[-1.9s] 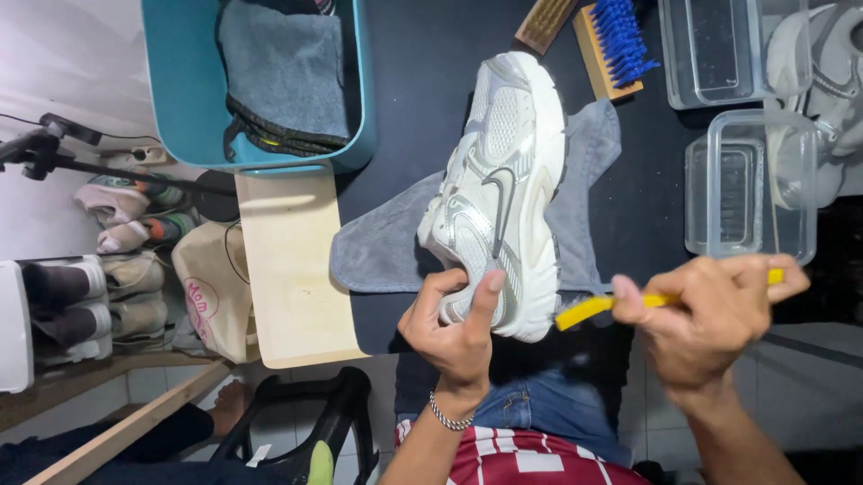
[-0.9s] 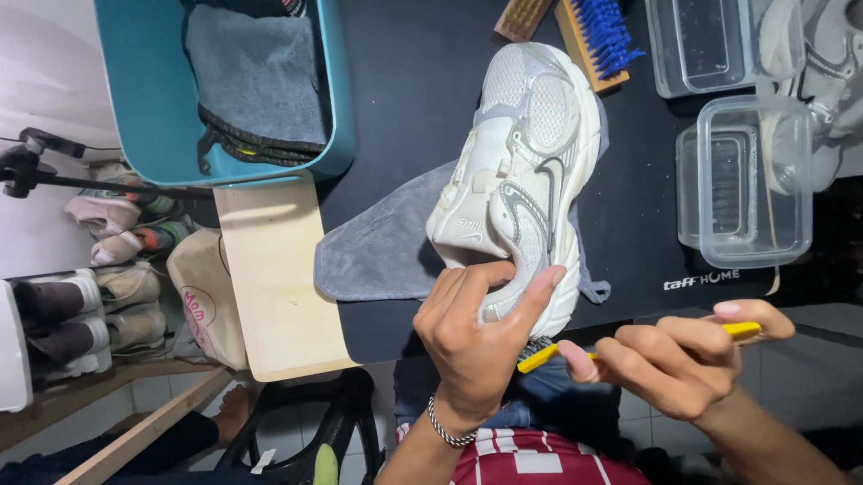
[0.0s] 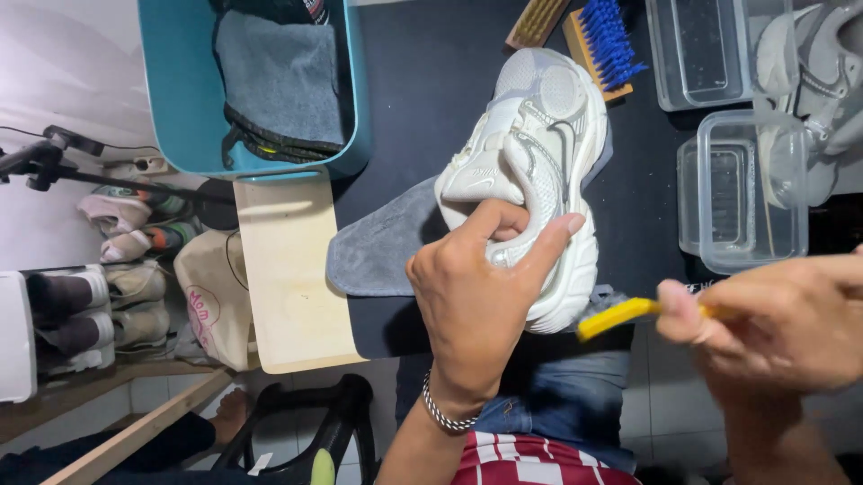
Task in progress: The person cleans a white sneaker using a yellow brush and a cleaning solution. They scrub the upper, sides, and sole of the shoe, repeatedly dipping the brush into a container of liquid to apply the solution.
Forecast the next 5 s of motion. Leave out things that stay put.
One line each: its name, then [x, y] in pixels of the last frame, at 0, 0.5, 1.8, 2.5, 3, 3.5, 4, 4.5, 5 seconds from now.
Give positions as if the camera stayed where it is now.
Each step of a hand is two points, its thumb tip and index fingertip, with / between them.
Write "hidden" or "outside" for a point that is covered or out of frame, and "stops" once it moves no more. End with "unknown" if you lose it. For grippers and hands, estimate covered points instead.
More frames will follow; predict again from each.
white and silver sneaker: [539, 178] [542, 169] [524, 183] [522, 191] [521, 191] [511, 201] [509, 203] [502, 205] [496, 207]
yellow long-handled brush: [721, 303] [712, 283] [668, 278] [655, 289] [683, 275] [627, 256] [623, 278] [667, 222] [614, 254]
left hand: [574, 219]/[525, 245] [580, 219]/[533, 238] [537, 259]/[503, 277] [532, 273]/[498, 287] [529, 274]/[496, 286] [504, 285]/[467, 288] [514, 293]/[472, 295] [498, 295]/[465, 292] [489, 292]/[461, 291]
right hand: [669, 267]/[714, 332] [626, 262]/[671, 295] [619, 252]/[647, 291] [603, 260]/[634, 299] [637, 234]/[658, 287] [585, 269]/[604, 279] [543, 284]/[600, 295] [565, 245]/[636, 237] [520, 308]/[592, 276]

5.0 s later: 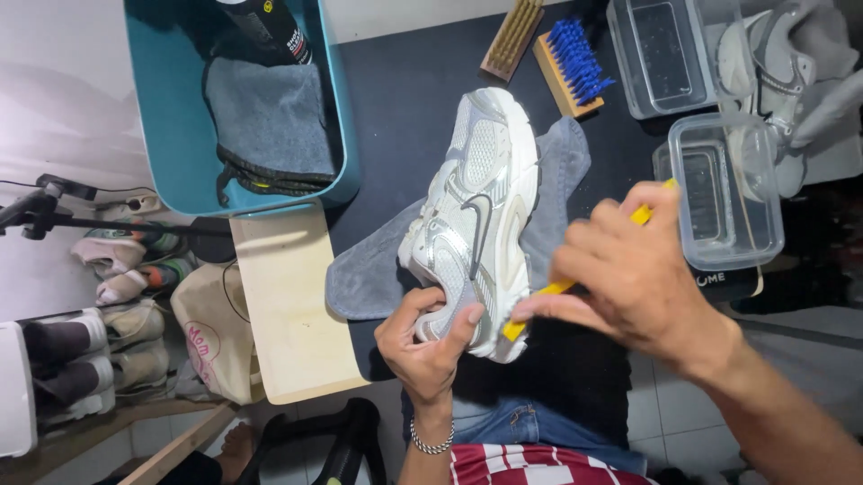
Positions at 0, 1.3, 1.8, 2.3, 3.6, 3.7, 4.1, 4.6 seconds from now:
white and silver sneaker: [476, 225] [472, 227] [468, 225] [474, 226] [496, 240] [494, 239] [499, 241] [502, 244]
yellow long-handled brush: [588, 260] [556, 243] [579, 200] [562, 246] [598, 228] [635, 183] [652, 172] [626, 198]
left hand: [477, 306]/[450, 307] [472, 299]/[443, 310] [469, 297]/[444, 309] [482, 301]/[448, 316] [486, 311]/[456, 316] [487, 310]/[458, 315] [492, 313]/[464, 313] [503, 318]/[471, 319]
right hand: [506, 320]/[570, 282] [526, 248]/[552, 258] [550, 195]/[573, 213] [520, 255]/[575, 261] [536, 268]/[573, 254] [555, 215]/[604, 205] [567, 207]/[612, 187] [566, 233]/[600, 222]

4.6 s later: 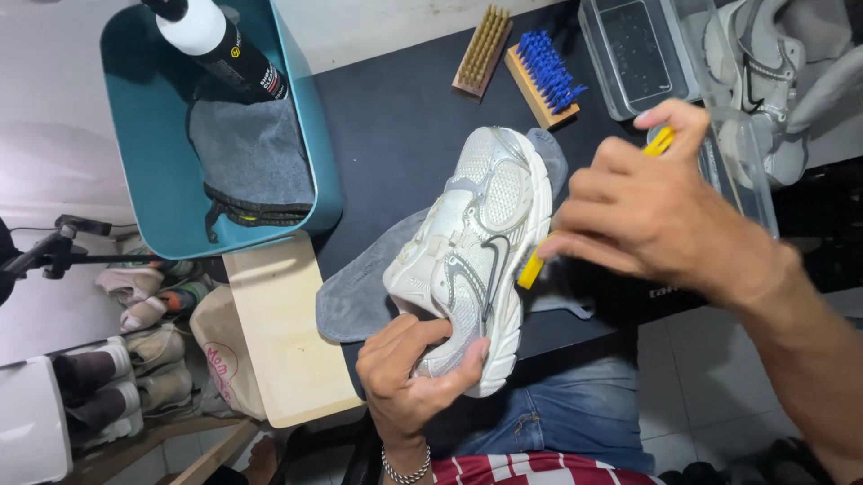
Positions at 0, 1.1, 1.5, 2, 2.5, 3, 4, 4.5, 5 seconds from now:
white and silver sneaker: [479, 259] [456, 255] [458, 254] [468, 258] [472, 254] [466, 247] [449, 236] stops
yellow long-handled brush: [596, 206] [563, 213] [578, 199] [626, 184] [605, 195] [526, 306] [563, 275] [594, 315] [608, 326]
left hand: [484, 334]/[451, 337] [437, 328]/[412, 329] [440, 325]/[416, 324] [460, 330]/[434, 332] [466, 327]/[436, 331] [459, 323]/[432, 326] [442, 307]/[423, 318] [467, 293]/[442, 307] [462, 279]/[439, 292]
right hand: [537, 246]/[573, 232] [492, 242]/[558, 239] [511, 227]/[561, 228] [559, 185]/[598, 209] [539, 219]/[580, 225] [477, 335]/[530, 336] [530, 275]/[554, 283] [571, 314]/[586, 317] [579, 321]/[592, 326]

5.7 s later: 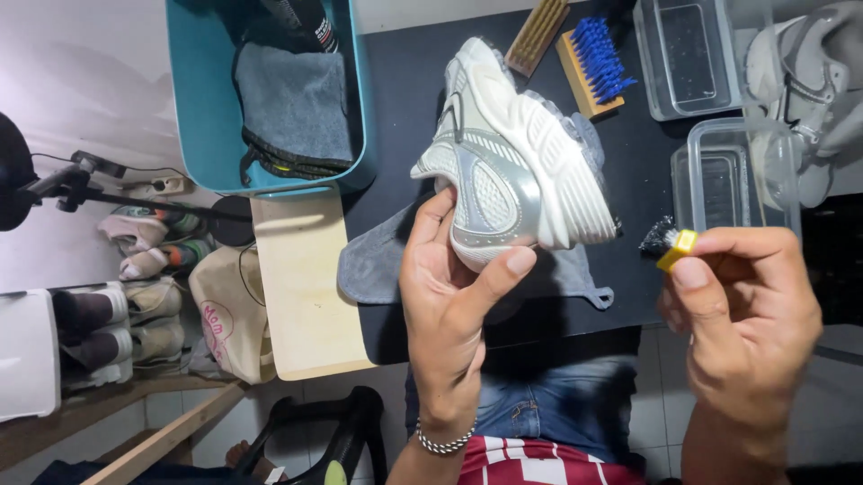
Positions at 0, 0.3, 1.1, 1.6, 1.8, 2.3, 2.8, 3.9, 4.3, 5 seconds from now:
white and silver sneaker: [510, 155] [547, 155] [535, 151] [528, 147] [525, 160] [500, 227] [485, 228] stops
yellow long-handled brush: [682, 252] [657, 235] [657, 279] [649, 263] [639, 254] [643, 292] [756, 267] [743, 202] [738, 199] [730, 203]
left hand: [527, 252]/[473, 181] [598, 257]/[523, 200] [607, 246]/[539, 203] [606, 246]/[545, 207] [604, 261]/[545, 221] [469, 292]/[463, 305] [420, 265]/[415, 312] [415, 276]/[437, 298] [410, 282]/[438, 296] [410, 282]/[438, 296]
right hand: [687, 258]/[701, 250] [658, 252]/[678, 247] [654, 277]/[659, 274] [656, 280]/[663, 273] [647, 269]/[653, 264] [655, 307]/[649, 295] [738, 276]/[756, 240] [762, 223]/[740, 186] [760, 223]/[739, 191] [748, 229]/[738, 197]

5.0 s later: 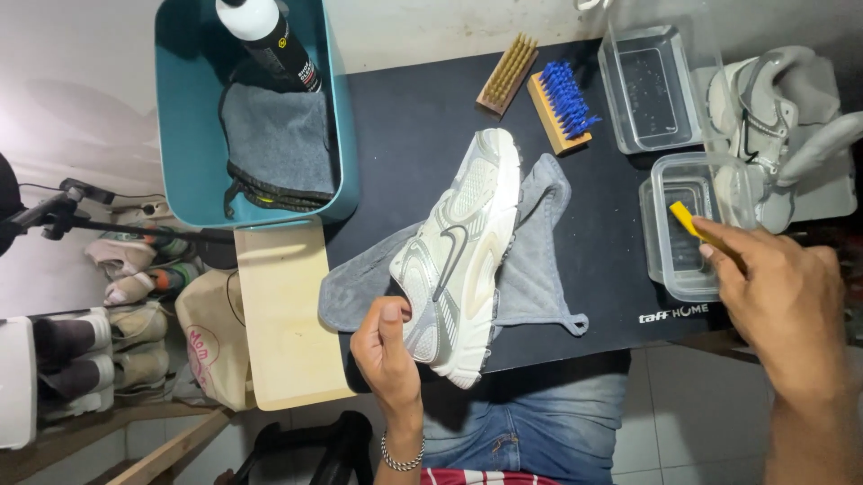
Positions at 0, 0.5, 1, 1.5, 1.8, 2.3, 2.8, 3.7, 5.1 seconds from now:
white and silver sneaker: [462, 256] [460, 260] [462, 265] [477, 285] [481, 275] [481, 271] [493, 273] [513, 281] [521, 289]
yellow long-handled brush: [694, 228] [717, 231] [725, 235] [720, 248] [665, 265] [702, 221] [691, 206] [680, 241] [697, 263]
left hand: [386, 307]/[414, 320] [412, 318]/[410, 320] [405, 322]/[402, 319] [412, 318]/[408, 327] [418, 268]/[412, 286] [486, 285]/[503, 217] [498, 298]/[505, 224] [510, 312]/[517, 230] [525, 319]/[513, 241]
right hand: [712, 252]/[701, 221] [735, 258]/[725, 221] [734, 262]/[733, 221] [733, 264]/[728, 237] [664, 272]/[643, 263] [639, 220]/[651, 242] [643, 198]/[654, 231] [632, 234]/[635, 263] [664, 245]/[658, 268]

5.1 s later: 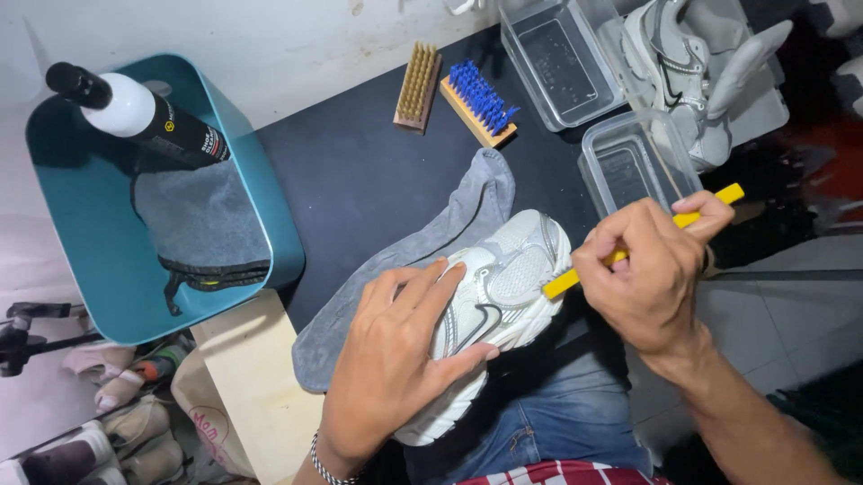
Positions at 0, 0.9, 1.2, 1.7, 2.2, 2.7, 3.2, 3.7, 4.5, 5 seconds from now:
white and silver sneaker: [483, 318] [471, 317] [466, 314] [463, 317] [459, 315] [453, 314] [440, 303] [444, 307] [445, 304] [454, 304]
yellow long-handled brush: [642, 244] [643, 247] [642, 255] [594, 290] [632, 263] [601, 286] [490, 319] [486, 337] [515, 318] [509, 318]
left hand: [495, 347]/[462, 271] [481, 343]/[449, 264] [476, 342]/[449, 262] [476, 342]/[446, 261] [467, 332]/[452, 254] [460, 320]/[448, 252] [435, 288]/[434, 242] [441, 299]/[437, 247] [441, 297]/[435, 245] [449, 299]/[436, 248]
right hand: [608, 232]/[607, 259] [602, 234]/[611, 263] [599, 239]/[607, 275] [549, 286]/[558, 328] [582, 240]/[580, 286] [552, 278]/[594, 270] [497, 328]/[490, 307] [491, 351]/[484, 338] [516, 330]/[514, 309] [521, 328]/[517, 323]

